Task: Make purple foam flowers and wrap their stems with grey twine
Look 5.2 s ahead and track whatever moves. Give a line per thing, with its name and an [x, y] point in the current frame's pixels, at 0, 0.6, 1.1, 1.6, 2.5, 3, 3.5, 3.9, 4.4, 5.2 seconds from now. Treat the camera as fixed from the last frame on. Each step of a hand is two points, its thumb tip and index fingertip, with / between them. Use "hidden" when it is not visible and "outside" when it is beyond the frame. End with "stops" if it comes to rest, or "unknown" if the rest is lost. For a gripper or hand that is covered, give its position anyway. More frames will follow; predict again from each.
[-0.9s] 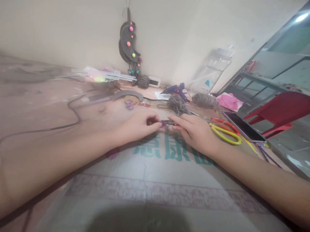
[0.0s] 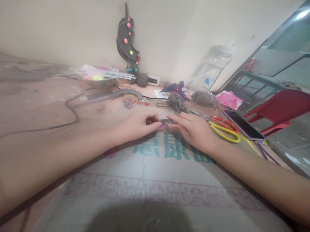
purple foam flower with grey twine: [163, 126] [162, 122] [164, 124] [166, 126] [164, 118] [167, 122] [167, 123] [167, 126] stops
pink thread snips: [171, 122] [177, 117] [171, 118] stops
left hand: [162, 124]/[157, 129] [161, 123]/[158, 128] [163, 124]/[160, 128] [164, 126]/[163, 129] [162, 119]/[159, 123] [162, 122]/[160, 125] [165, 124]/[161, 126] [166, 125]/[165, 126] [165, 125]/[164, 128] [163, 128]/[162, 130]
right hand: [174, 124]/[168, 118] [177, 119]/[171, 110] [174, 121]/[169, 121] [169, 125]/[168, 130] [172, 124]/[167, 117] [167, 131]/[165, 135] [172, 123]/[167, 124] [168, 128]/[169, 131] stops

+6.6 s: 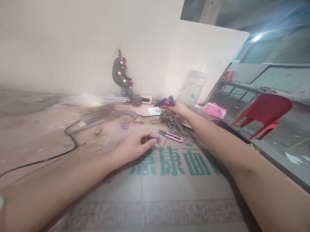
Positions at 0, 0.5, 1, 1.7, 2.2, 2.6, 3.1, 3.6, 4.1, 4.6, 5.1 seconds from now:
purple foam flower with grey twine: [158, 140] [157, 136] [156, 136] [155, 135] stops
blue hot glue gun: [166, 102] [190, 107] [181, 137] stops
left hand: [157, 140]/[157, 145] [155, 136]/[154, 141] [153, 136]/[154, 140] stops
right hand: [167, 109]/[168, 106] [178, 113]/[177, 114] [175, 143]/[177, 141] [173, 144]/[181, 145] [173, 143]/[183, 145] [174, 143]/[185, 145] [173, 143]/[183, 145] stops

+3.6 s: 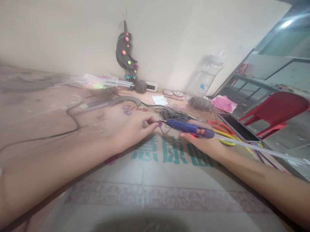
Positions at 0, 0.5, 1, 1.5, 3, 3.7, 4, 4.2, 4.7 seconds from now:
blue hot glue gun: [188, 128] [189, 127] [189, 127] [189, 127] [209, 103] [184, 97] [177, 95] [173, 94] [173, 94]
right hand: [178, 133]/[188, 135] [178, 132]/[187, 134] [178, 132]/[187, 133] [179, 132]/[188, 134] [198, 108]/[190, 117] unknown

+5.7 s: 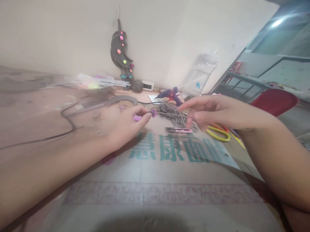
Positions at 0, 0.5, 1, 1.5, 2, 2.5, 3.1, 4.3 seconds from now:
purple foam flower with grey twine: [153, 114] [153, 114] [153, 113] [155, 118] [158, 120] [159, 125] [158, 122] [160, 125]
pink thread snips: [180, 130] [175, 128] [192, 132] [193, 120] stops
left hand: [151, 114]/[151, 118] [151, 115]/[150, 119] [151, 114]/[150, 118] [154, 118]/[154, 123] [155, 121]/[154, 127] [156, 124]/[155, 129] [155, 122]/[154, 127] [157, 126]/[154, 130]
right hand: [189, 115]/[178, 111] [185, 134]/[181, 130] [200, 127]/[199, 126] [195, 110]/[193, 106] [163, 132]/[163, 119] [167, 128]/[166, 132] [163, 131]/[166, 125] [164, 132]/[164, 125]

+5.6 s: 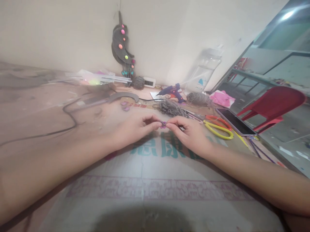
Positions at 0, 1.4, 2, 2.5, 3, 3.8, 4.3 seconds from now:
left hand: [161, 124]/[160, 129] [160, 121]/[158, 127] [161, 124]/[160, 132] [161, 128]/[165, 129] [160, 128]/[163, 129] [163, 131]/[166, 132] [161, 127]/[163, 129]
right hand: [166, 125]/[165, 128] [165, 126]/[166, 122] [168, 122]/[169, 124] [166, 121]/[168, 123] [166, 123]/[167, 125] [164, 125]/[165, 127] [165, 128]/[164, 121]

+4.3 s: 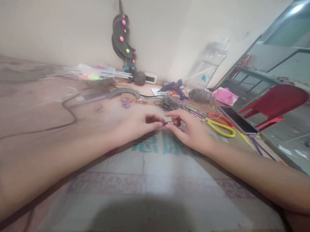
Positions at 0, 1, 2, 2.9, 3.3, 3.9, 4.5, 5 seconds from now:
right hand: [167, 125]/[166, 118] [171, 122]/[165, 119] [165, 122]/[169, 125] [166, 120]/[168, 125] [168, 119]/[168, 128] [167, 121]/[169, 125] [166, 123]/[166, 128] [168, 121]/[168, 126]

